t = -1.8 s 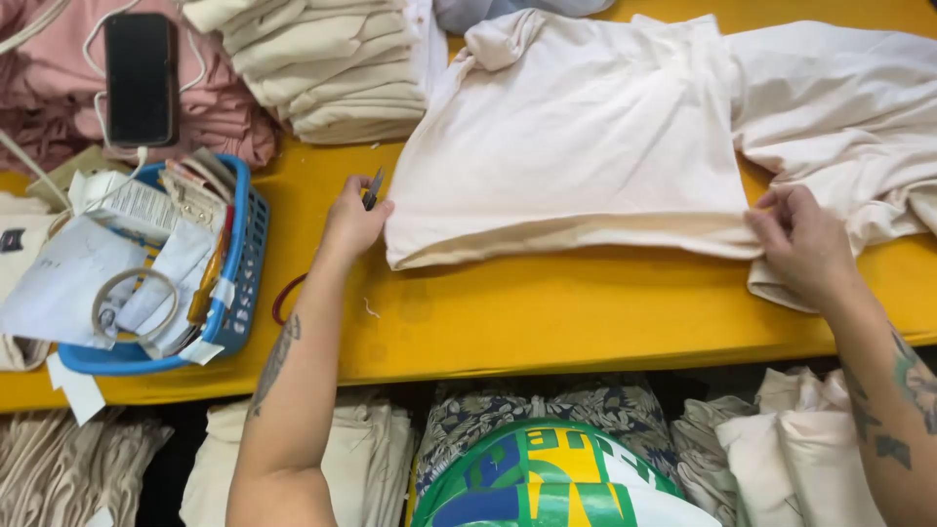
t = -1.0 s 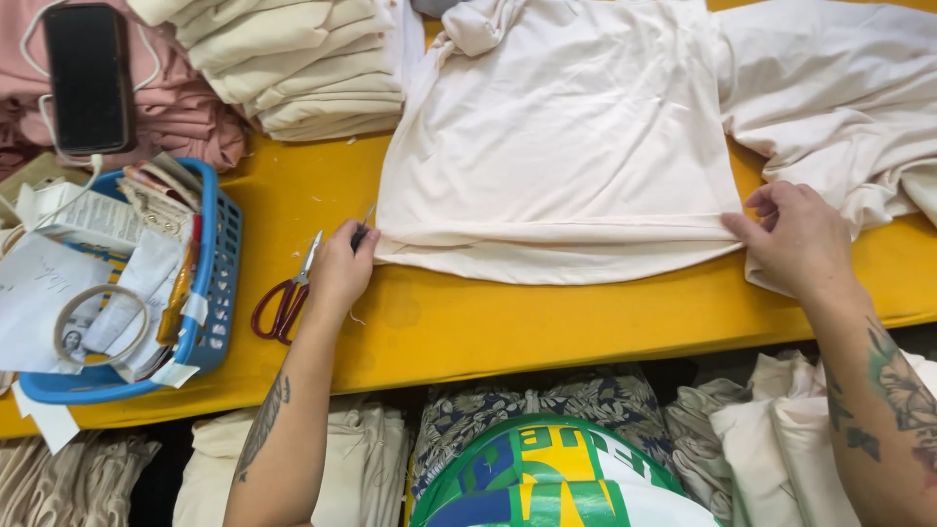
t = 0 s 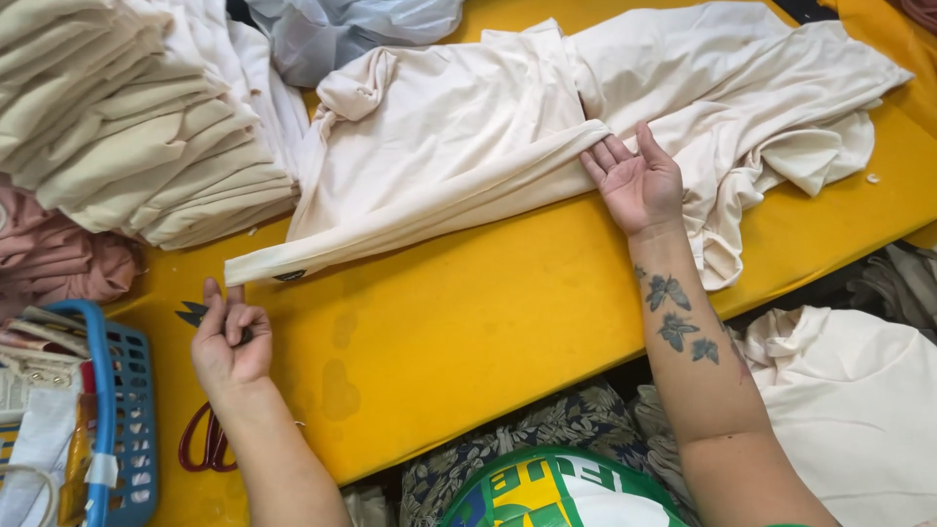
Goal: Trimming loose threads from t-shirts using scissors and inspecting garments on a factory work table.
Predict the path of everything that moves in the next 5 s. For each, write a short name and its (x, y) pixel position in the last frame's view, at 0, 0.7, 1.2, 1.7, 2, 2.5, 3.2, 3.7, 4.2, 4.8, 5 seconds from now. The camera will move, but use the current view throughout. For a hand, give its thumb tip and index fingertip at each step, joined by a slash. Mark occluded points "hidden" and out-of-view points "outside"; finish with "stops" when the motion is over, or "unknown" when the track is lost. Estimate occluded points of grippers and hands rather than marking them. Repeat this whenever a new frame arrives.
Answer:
cream t-shirt: (447, 154) (447, 191) (458, 204) (447, 206) (445, 204) (445, 185) (456, 237) (463, 194) (454, 197) (439, 203) (436, 204)
black thread snips: (198, 315) (188, 327) (255, 357) (170, 295) (147, 291) stops
left hand: (217, 295)/(209, 283) (207, 309)/(213, 308) (293, 360)/(253, 344) (225, 337)/(169, 309) (416, 387)/(404, 366) (546, 180)/(548, 166) (412, 343)/(380, 296) outside outside outside outside
right hand: (644, 125)/(631, 116) (629, 175)/(604, 164) (615, 287)/(616, 253) (551, 329)/(552, 299) (501, 327)/(511, 316) (426, 404)/(415, 379) (418, 232)/(400, 244) (418, 206)/(415, 236) (401, 237)/(406, 241) stops

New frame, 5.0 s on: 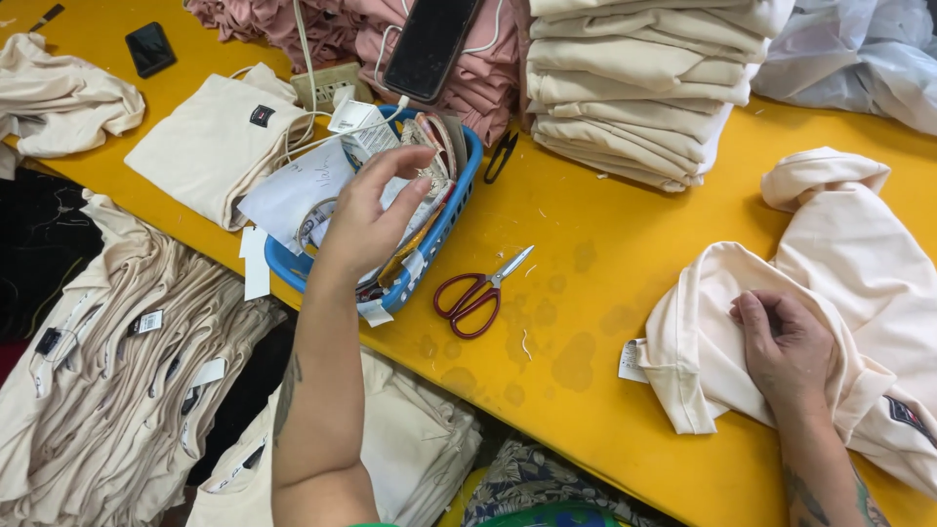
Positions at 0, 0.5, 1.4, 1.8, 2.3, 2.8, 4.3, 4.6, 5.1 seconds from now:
cream t-shirt: (827, 300) (851, 308) (839, 302) (839, 297) (840, 321) (861, 361) (816, 371) (784, 348) (840, 369)
red-handled scissors: (482, 291) (482, 291) (482, 291) (482, 291) (482, 291) (482, 301) (509, 365) (530, 371) (678, 456)
left hand: (424, 180)/(435, 154) (471, 36)/outside (442, 46)/outside (438, 55)/outside (505, 321)/(502, 286) (463, 323)/(460, 296) (538, 360)/(511, 340) (564, 372)/(539, 347) (655, 456)/(666, 439)
right hand: (748, 297)/(742, 305) (749, 299)/(747, 301) (747, 303)/(744, 305) (748, 299)/(744, 304) (741, 293)/(717, 300) (624, 434)/(636, 412) (873, 372)/(831, 348) (821, 317)/(834, 319) outside

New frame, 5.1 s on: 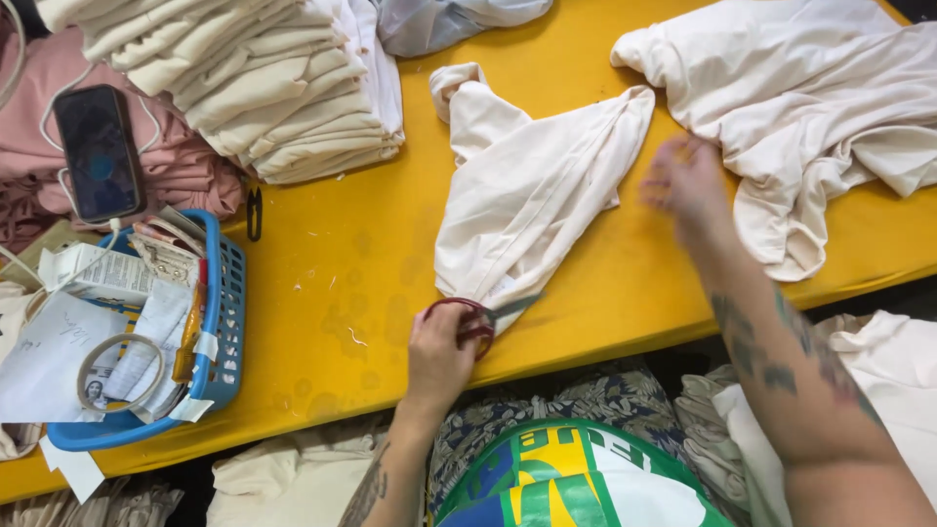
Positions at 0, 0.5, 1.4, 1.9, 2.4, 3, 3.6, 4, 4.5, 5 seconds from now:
red-handled scissors: (477, 318) (439, 327) (409, 331) (413, 331) (417, 335) (416, 333) (427, 321) (429, 324) (430, 320) (439, 308)
left hand: (482, 332)/(471, 314) (447, 351)/(428, 323) (409, 362)/(410, 315) (413, 359)/(407, 320) (410, 362)/(410, 326) (410, 360)/(410, 324) (423, 351)/(421, 313) (421, 354)/(421, 319) (420, 350)/(419, 318) (430, 341)/(429, 304)
right hand: (659, 152)/(674, 142) (503, 271)/(497, 266) (476, 308)/(481, 278) (470, 310)/(473, 287) (466, 312)/(469, 290) (482, 289)/(484, 271) (481, 298)/(482, 279) (477, 298)/(479, 279) (495, 279)/(496, 264) (493, 289)/(496, 271)

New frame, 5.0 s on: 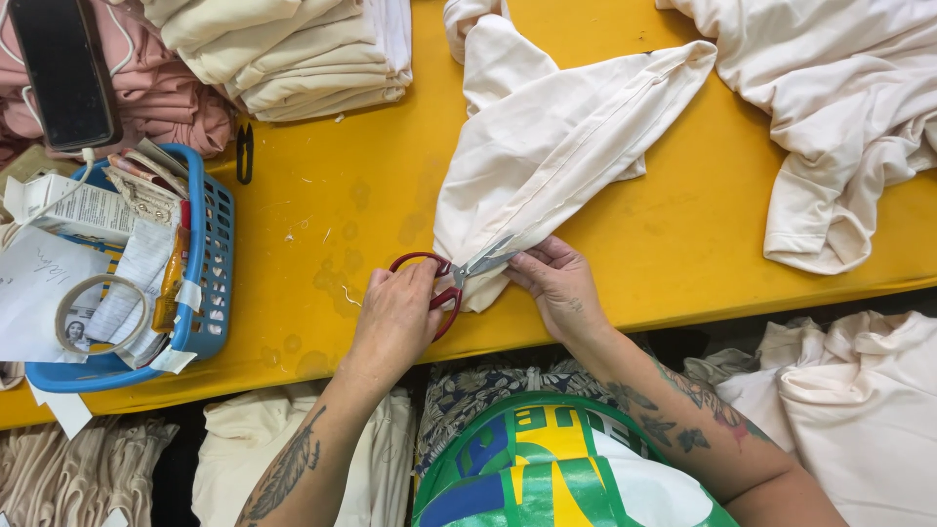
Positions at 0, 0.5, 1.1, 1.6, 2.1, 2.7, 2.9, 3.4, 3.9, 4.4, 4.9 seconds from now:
red-handled scissors: (449, 277) (450, 282) (451, 281) (459, 270) (462, 271) (468, 259) (471, 258) (474, 258) (484, 242) (486, 245) (491, 232)
left hand: (436, 307)/(437, 267) (439, 312)/(439, 275) (434, 313)/(433, 279) (445, 301)/(446, 263) (443, 300)/(443, 270) (453, 290)/(454, 252) (457, 288)/(457, 251) (454, 289)/(453, 263) (464, 274)/(466, 238) (467, 272)/(465, 249) (475, 262)/(475, 225)
right hand: (508, 256)/(513, 237) (503, 260)/(510, 239) (515, 240)/(521, 220) (511, 248)/(517, 228) (510, 245)/(516, 227) (524, 240)/(530, 220) (525, 240)/(531, 220) (547, 215)/(549, 195) (540, 222)/(545, 201) (542, 217)/(546, 197) (549, 210)/(556, 186)

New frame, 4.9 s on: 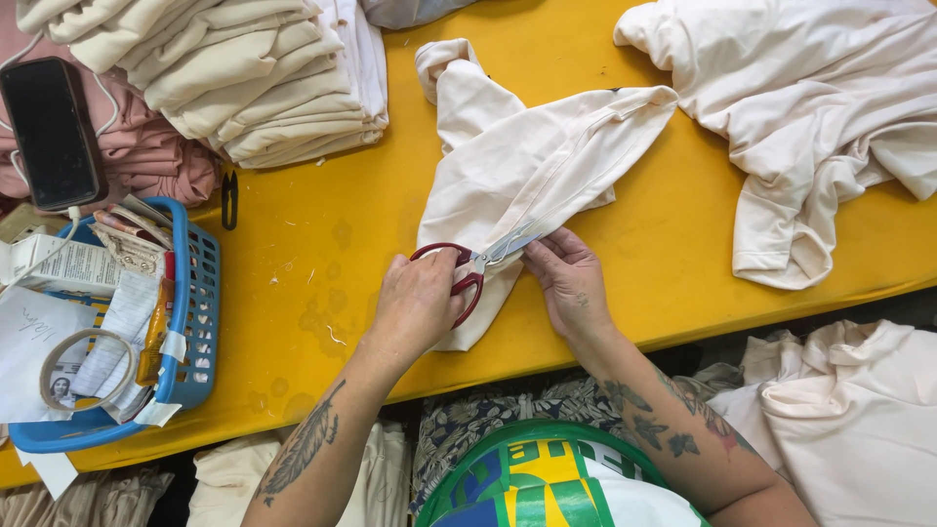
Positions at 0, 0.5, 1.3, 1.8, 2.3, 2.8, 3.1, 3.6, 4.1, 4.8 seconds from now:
cream t-shirt: (521, 181) (521, 178) (524, 181) (522, 194) (512, 199) (490, 204) (490, 198) (461, 201) (450, 195) (448, 191)
red-handled scissors: (471, 265) (475, 266) (484, 256) (399, 274) (415, 314) (354, 278) (444, 254) (360, 286) (403, 275) (425, 259)
left hand: (457, 296)/(456, 260) (454, 293)/(455, 270) (460, 288)/(460, 255) (401, 299)/(395, 288) (424, 341)/(411, 325) (369, 300)/(365, 283) (445, 269)/(434, 255) (367, 305)/(356, 292) (408, 304)/(393, 266) (415, 295)/(409, 261)
right hand: (525, 242)/(531, 218) (529, 238)/(533, 217) (533, 230)/(542, 211) (581, 217)/(580, 204) (551, 238)/(559, 212) (579, 263)/(589, 219) (615, 193)/(594, 205) (600, 175)/(603, 151) (548, 200)/(574, 169) (473, 227)/(499, 172)

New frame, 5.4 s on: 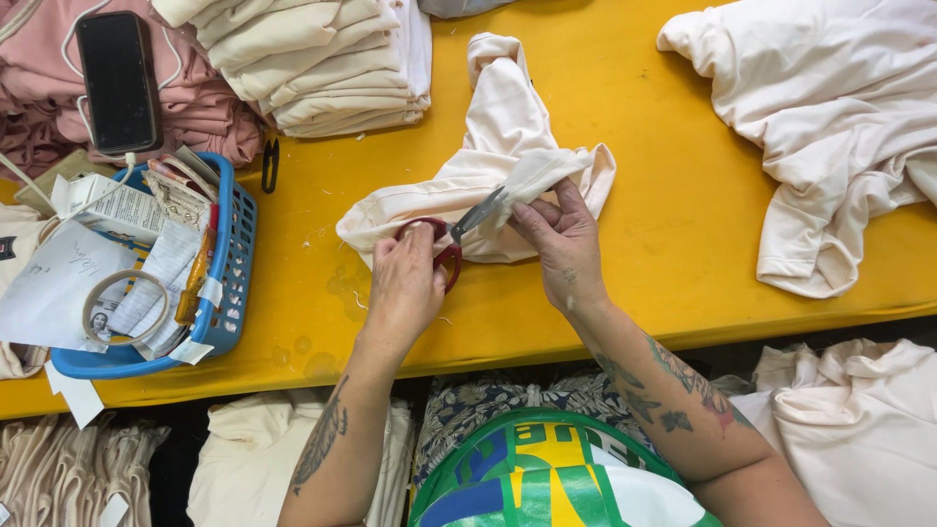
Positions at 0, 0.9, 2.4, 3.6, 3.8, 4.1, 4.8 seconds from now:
cream t-shirt: (486, 168) (483, 172) (529, 218) (541, 220) (539, 227) (549, 230) (528, 285)
red-handled scissors: (451, 236) (436, 238) (312, 222) (303, 252) stops
left hand: (435, 273)/(439, 239) (421, 262)/(408, 216) (321, 246)/(296, 234) (347, 266)/(343, 237) (354, 270)/(347, 244) (374, 292)/(361, 253) (459, 387)/(492, 366)
right hand: (512, 203)/(538, 157) (508, 204)/(543, 156) (719, 278)/(722, 279) (576, 188)/(573, 186) (610, 172)/(606, 183) (627, 177)/(625, 178) (547, 375)/(521, 373)

